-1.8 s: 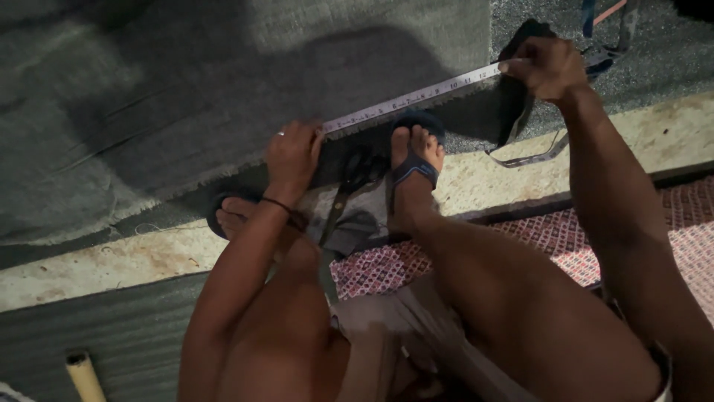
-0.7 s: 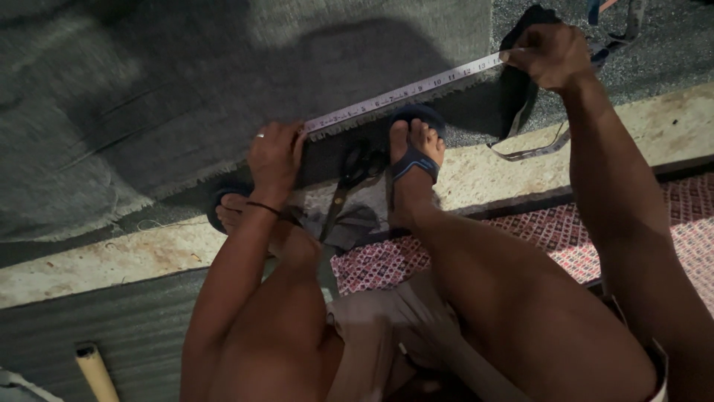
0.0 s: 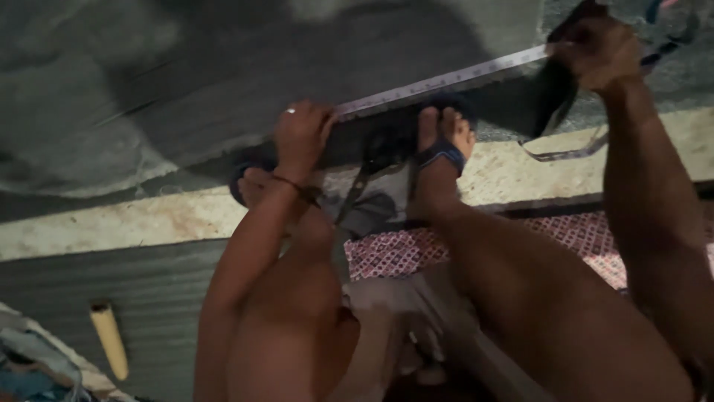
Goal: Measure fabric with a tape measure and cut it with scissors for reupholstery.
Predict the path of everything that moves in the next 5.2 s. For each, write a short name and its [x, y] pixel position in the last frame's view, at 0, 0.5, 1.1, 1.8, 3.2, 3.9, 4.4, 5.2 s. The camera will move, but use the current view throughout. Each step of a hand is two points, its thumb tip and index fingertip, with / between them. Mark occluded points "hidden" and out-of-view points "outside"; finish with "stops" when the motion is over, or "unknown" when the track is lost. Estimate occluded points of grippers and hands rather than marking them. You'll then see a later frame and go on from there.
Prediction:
white and blue tape measure: [474, 73] [452, 79] [466, 77] [459, 73] stops
large black scissors: [367, 173] [367, 173] [363, 176] [393, 164] [365, 182] [352, 167] [347, 154] [348, 154]
large gray fabric sheet: [257, 73] [257, 73] [257, 73] [257, 73] [274, 87] stops
left hand: [331, 116]/[327, 108] [329, 110]/[324, 105] [326, 116]/[320, 101] [326, 116]/[335, 120] [322, 114]/[326, 119] stops
right hand: [557, 48]/[567, 41] [494, 75]/[518, 60] [394, 164]/[375, 156] [392, 226]/[389, 211] [362, 229]/[365, 208] [349, 209]/[355, 196] [345, 195]/[350, 187] [349, 187]/[357, 189]

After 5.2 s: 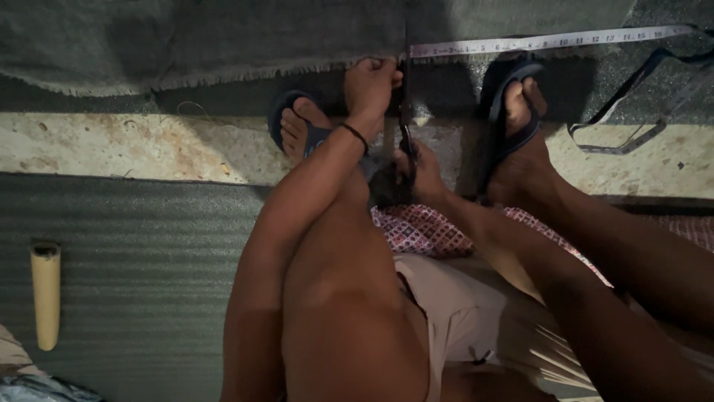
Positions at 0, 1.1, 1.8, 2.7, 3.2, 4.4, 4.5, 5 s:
large black scissors: [405, 114] [410, 101] [409, 100] [424, 142] [425, 178] stops
large gray fabric sheet: [312, 33] [311, 34] [313, 39] [313, 42] [331, 15] outside outside outside
left hand: [393, 57]/[395, 72] [394, 56]/[397, 68] [396, 59]/[397, 70] [405, 50]/[401, 34] [433, 42]/[428, 31] [528, 92]/[526, 88] [526, 90]/[525, 85] [547, 79]/[551, 71]
right hand: [395, 151]/[400, 156] [405, 145]/[401, 147] [398, 140]/[400, 144] [440, 158]/[440, 142] [501, 105]/[505, 62] [630, 85]/[628, 74] [620, 103]/[620, 90] [541, 98]/[538, 92]

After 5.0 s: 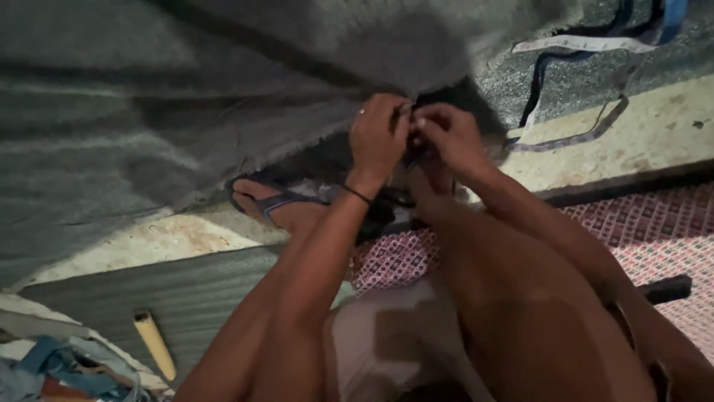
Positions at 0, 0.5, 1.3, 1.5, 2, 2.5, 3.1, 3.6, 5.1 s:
left hand: [403, 110]/[402, 103] [406, 120]/[409, 109] [411, 121]/[415, 109] [410, 123]/[414, 110] [406, 122]/[411, 110] [397, 110]/[395, 101] [401, 119]/[403, 112] [403, 118]/[403, 115] [381, 27]/[370, 55]
right hand: [420, 121]/[419, 114] [424, 102]/[425, 104] [418, 112]/[406, 110] [427, 110]/[419, 110] [423, 101]/[425, 109] [445, 119]/[443, 124] [414, 114]/[414, 114] [434, 102]/[435, 103] [407, 95]/[418, 99]

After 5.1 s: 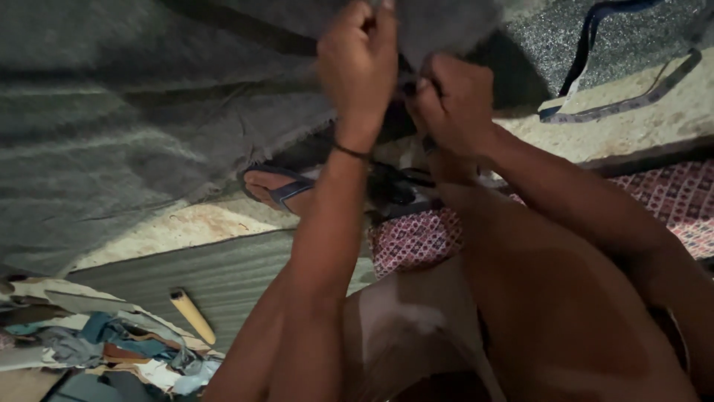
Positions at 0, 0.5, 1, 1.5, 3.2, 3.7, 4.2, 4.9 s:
large gray fabric sheet: [234, 84] [197, 78] [206, 84] [176, 95] hidden hidden [164, 110] hidden
left hand: [385, 7]/[376, 38] [417, 35]/[393, 53] [386, 6]/[364, 45] outside/[348, 18] unknown
right hand: [421, 82]/[435, 85] [420, 74]/[432, 75] [406, 84]/[412, 80] [421, 124]/[433, 121] [499, 148]/[507, 162] [490, 163]/[495, 179] [579, 63]/[598, 28] [433, 98]/[442, 84]

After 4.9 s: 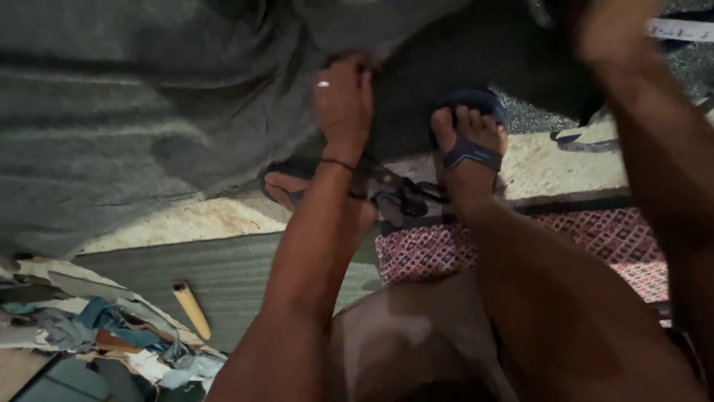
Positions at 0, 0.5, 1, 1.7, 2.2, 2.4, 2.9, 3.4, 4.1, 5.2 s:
large black scissors: [395, 183] [395, 183] [395, 183] [395, 183] [395, 183] [395, 183] [408, 182] [427, 151] [492, 196] [509, 167]
large gray fabric sheet: [212, 89] hidden [247, 137] [300, 191] hidden hidden hidden hidden hidden [237, 67]
left hand: [360, 69]/[350, 57] [382, 148]/[389, 131] [417, 86]/[412, 76] [440, 94]/[434, 85] [393, 170]/[401, 156] [391, 160]/[394, 149] [380, 161]/[381, 152] [373, 159]/[376, 139] [457, 171]/[494, 143] [439, 113]/[432, 110]
right hand: [446, 108]/[455, 95] [437, 134]/[440, 125] [515, 83]/[517, 73] [429, 185]/[418, 177] [452, 145]/[451, 132] [459, 133]/[456, 111] [460, 123]/[458, 97] [456, 138]/[470, 98] [507, 215]/[486, 177] [565, 225]/[525, 207]

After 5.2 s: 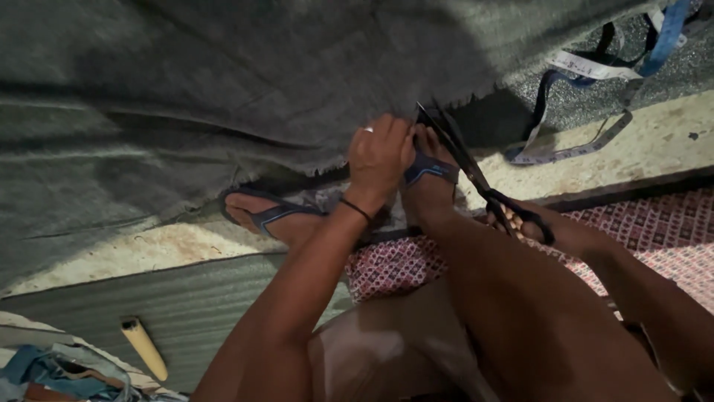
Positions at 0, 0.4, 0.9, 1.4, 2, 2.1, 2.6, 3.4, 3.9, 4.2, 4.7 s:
large black scissors: [476, 179] [478, 182] [445, 138] [437, 137] [435, 137] [434, 137] [432, 130] [426, 123] [422, 122] [420, 118] [414, 109]
large gray fabric sheet: [245, 89] [257, 90] [248, 83] [235, 89] [233, 96] [232, 98] [221, 110] [205, 123] [200, 126] stops
right hand: [529, 228]/[492, 215] [521, 228]/[500, 225] [486, 194]/[454, 185] [461, 194]/[456, 192] [475, 193]/[449, 181] [469, 190]/[447, 175] [480, 183]/[451, 179] [475, 177]/[448, 167] [467, 174]/[449, 168] [466, 170]/[450, 166] [456, 161]/[445, 149]

